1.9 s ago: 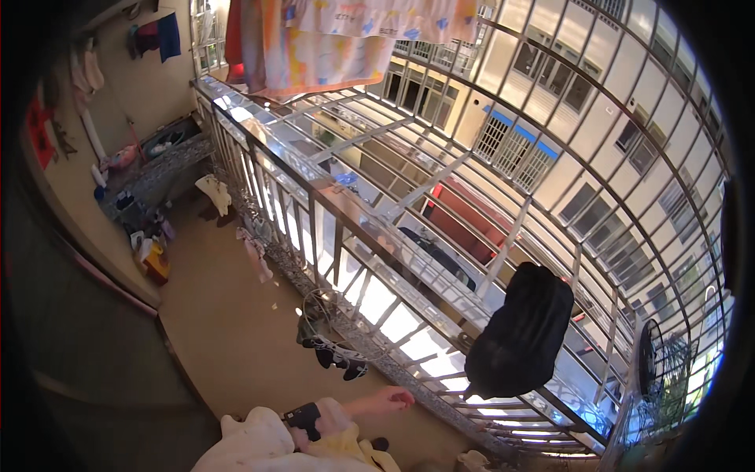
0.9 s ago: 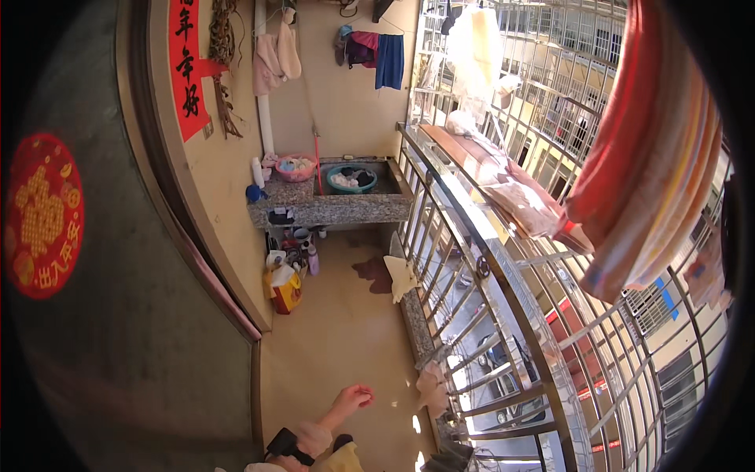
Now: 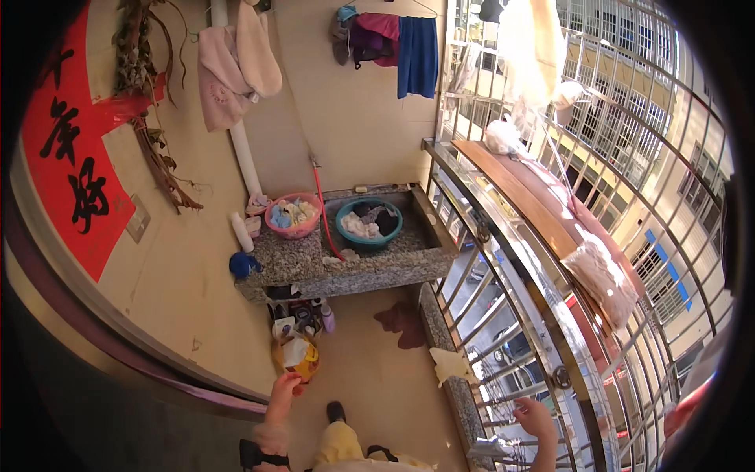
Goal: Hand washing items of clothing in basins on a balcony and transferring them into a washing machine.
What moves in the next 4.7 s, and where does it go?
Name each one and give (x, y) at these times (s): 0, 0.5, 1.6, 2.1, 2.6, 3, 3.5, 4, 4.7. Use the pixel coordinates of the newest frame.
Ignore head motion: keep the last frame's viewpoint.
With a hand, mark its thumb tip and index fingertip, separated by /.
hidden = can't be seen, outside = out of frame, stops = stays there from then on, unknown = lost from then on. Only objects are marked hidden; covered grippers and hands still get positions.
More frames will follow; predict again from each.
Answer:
black garment: (385, 221) (385, 221) (387, 230) (377, 192) (364, 150) (371, 197) (370, 188) stops
small purple-grey garment: (372, 215) (372, 215) (375, 224) (375, 193) (366, 159) (368, 204) (372, 200) (372, 200) hidden
white garment: (359, 225) (359, 225) (359, 225) (359, 225) (359, 225) (359, 225) (359, 225) (360, 225) (360, 210)
left hand: (297, 379)/(300, 375) (296, 273)/(297, 272) (329, 247)/(330, 248) (335, 244)/(336, 245) (344, 242)/(345, 243) (339, 248)/(340, 250) (339, 245)/(339, 247) (334, 249)/(336, 250) (339, 254)/(341, 254)
right hand: (514, 414)/(518, 403) (451, 316)/(453, 309) (383, 236)/(383, 223) (387, 209)/(387, 202) (381, 181)/(384, 173) (385, 231)/(382, 220) (367, 237)/(364, 235) (359, 221)/(358, 218) (362, 213)/(359, 204)

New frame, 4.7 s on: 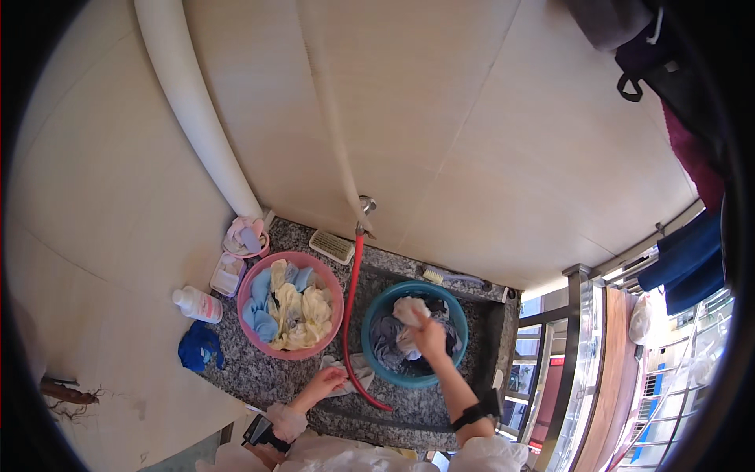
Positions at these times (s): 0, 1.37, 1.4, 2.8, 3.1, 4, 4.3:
white garment: (409, 321) (397, 313) (395, 312) (430, 309) (401, 311) (408, 314) (437, 320)
lavender-grey garment: (388, 340) (395, 338) (395, 339) (433, 338) (404, 332) (401, 335) (415, 335)
left hand: (342, 379)/(345, 376) (326, 380)/(329, 377) (325, 381)/(329, 378) (352, 372)/(354, 369) (344, 375)/(347, 371) (315, 371)/(317, 367) (277, 362)/(279, 358)
right hand: (409, 331)/(413, 310) (413, 335)/(407, 321) (409, 337)/(403, 321) (462, 321)/(452, 312) (424, 320)/(418, 312) (418, 334)/(422, 318) (440, 337)/(449, 319)

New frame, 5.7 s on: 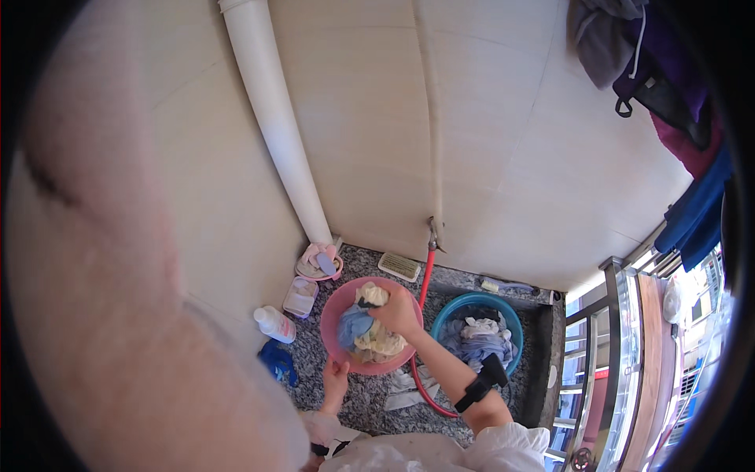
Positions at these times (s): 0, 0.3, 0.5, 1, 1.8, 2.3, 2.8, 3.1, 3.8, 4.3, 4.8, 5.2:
light blue garment: (354, 323) (352, 323) (362, 324) (359, 308) (359, 308) (368, 320) (364, 311) (363, 309) (365, 318) (363, 315) (362, 317) (367, 324)
cream yellow garment: (379, 330) (377, 331) (388, 336) (393, 330) (380, 337) (391, 343) stops
left hand: (349, 362)/(341, 350) (345, 363)/(335, 351) (351, 361)/(342, 349) (346, 364)/(336, 351) (334, 328)/(324, 320) (370, 318)/(360, 318) (355, 281)/(355, 293) (349, 271)/(354, 272) (313, 293)/(320, 292) (354, 330)/(347, 316) (349, 302)/(359, 301) (350, 315)/(355, 314)
right hand: (373, 310)/(376, 289) (368, 302)/(371, 284) (378, 323)/(377, 304) (353, 353)/(349, 312) (373, 335)/(365, 313) (380, 343)/(382, 323) (378, 318)/(374, 299) (368, 298)/(375, 297) (389, 300)/(399, 283) (373, 326)/(376, 296) (373, 302)/(376, 299) (349, 316)/(357, 315)

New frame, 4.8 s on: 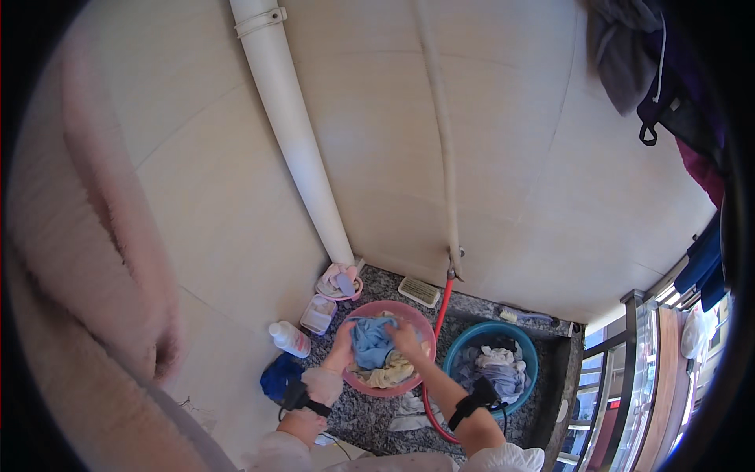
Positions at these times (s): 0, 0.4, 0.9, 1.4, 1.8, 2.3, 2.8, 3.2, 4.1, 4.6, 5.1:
light blue garment: (372, 340) (377, 347) (362, 348) (361, 345) (360, 347) (365, 340) (365, 337) (363, 377) stops
cream yellow garment: (390, 373) (390, 373) (390, 373) (390, 373) (390, 373) (390, 373) (390, 373) (390, 373) (390, 373) (390, 373) (388, 353)
pale green garment: hidden (387, 330) (387, 330) (387, 330) (387, 330) (393, 331) (394, 308) (371, 329) (376, 328) (387, 328) (391, 324)
left hand: (361, 323)/(371, 324) (362, 336)/(368, 336) (364, 346)/(355, 338) (359, 350)/(352, 338) (355, 345)/(352, 334) (347, 354)/(333, 332) (372, 357)/(372, 339) (362, 317)/(376, 314) (342, 328)/(341, 325) (380, 353)/(382, 332) (371, 338)/(376, 330)
right hand: (385, 326)/(389, 323) (361, 337)/(368, 337) (366, 329)/(372, 320) (364, 341)/(368, 331) (348, 340)/(351, 335) (393, 340)/(399, 336) (388, 281)/(398, 281) (380, 348)/(372, 336) (403, 298)/(407, 294) (407, 349)/(403, 331) (395, 338)/(397, 325)

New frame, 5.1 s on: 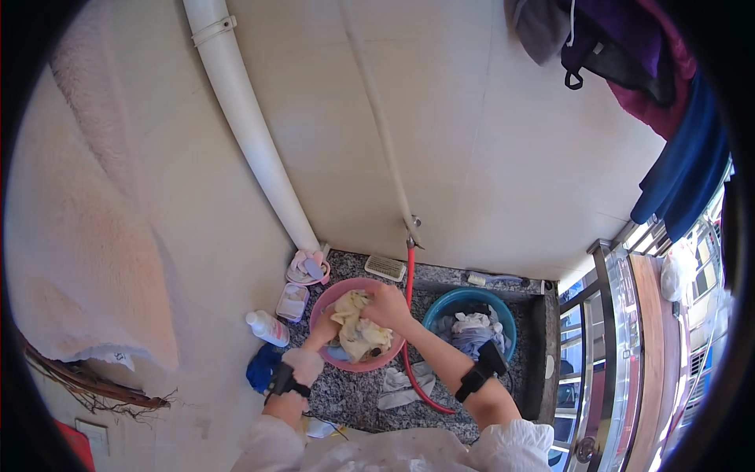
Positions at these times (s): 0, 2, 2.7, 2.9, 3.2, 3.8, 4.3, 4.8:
cream yellow garment: (360, 326) (332, 316) stops
pale green garment: (360, 300) (375, 318) (365, 308) (368, 310) (362, 307) (353, 334) (365, 331) (364, 313)
left hand: (344, 317)/(348, 309) (364, 294)/(366, 298) (353, 337)/(354, 331) (361, 327)/(366, 327) (338, 288)/(358, 293) (327, 326)/(334, 323) (339, 319)/(350, 315) (369, 321)/(368, 321)
right hand: (364, 310)/(365, 298) (378, 271)/(383, 267) (371, 335)/(374, 330) (370, 302)/(371, 298) (361, 321)/(361, 315) (366, 324)/(367, 315) (386, 303)/(384, 304) (373, 326)/(375, 314)

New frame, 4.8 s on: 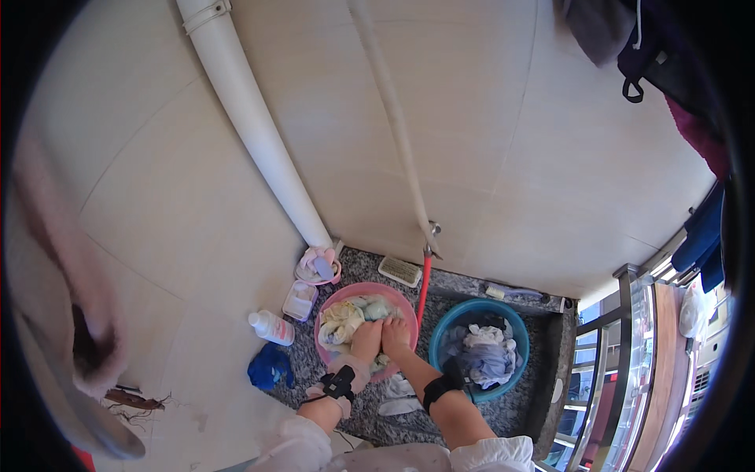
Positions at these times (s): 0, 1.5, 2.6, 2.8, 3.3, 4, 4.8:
cream yellow garment: (341, 322) (341, 322) (341, 322) (341, 322) (341, 322) (360, 342) (376, 317)
pale green garment: (377, 316) (378, 315) (380, 333) (383, 320) (379, 322) (365, 309) (354, 343)
left hand: (381, 327)/(381, 327) (370, 339)/(365, 336) (356, 322)/(355, 320) (376, 330)/(371, 323) (381, 340)/(379, 338) (353, 339)/(344, 313) (354, 323)/(351, 297)
right hand: (386, 330)/(389, 319) (382, 321)/(383, 318) (401, 306)/(400, 303) (396, 327)/(396, 322) (390, 331)/(389, 328) (372, 263)/(372, 262) (387, 312)/(393, 292)

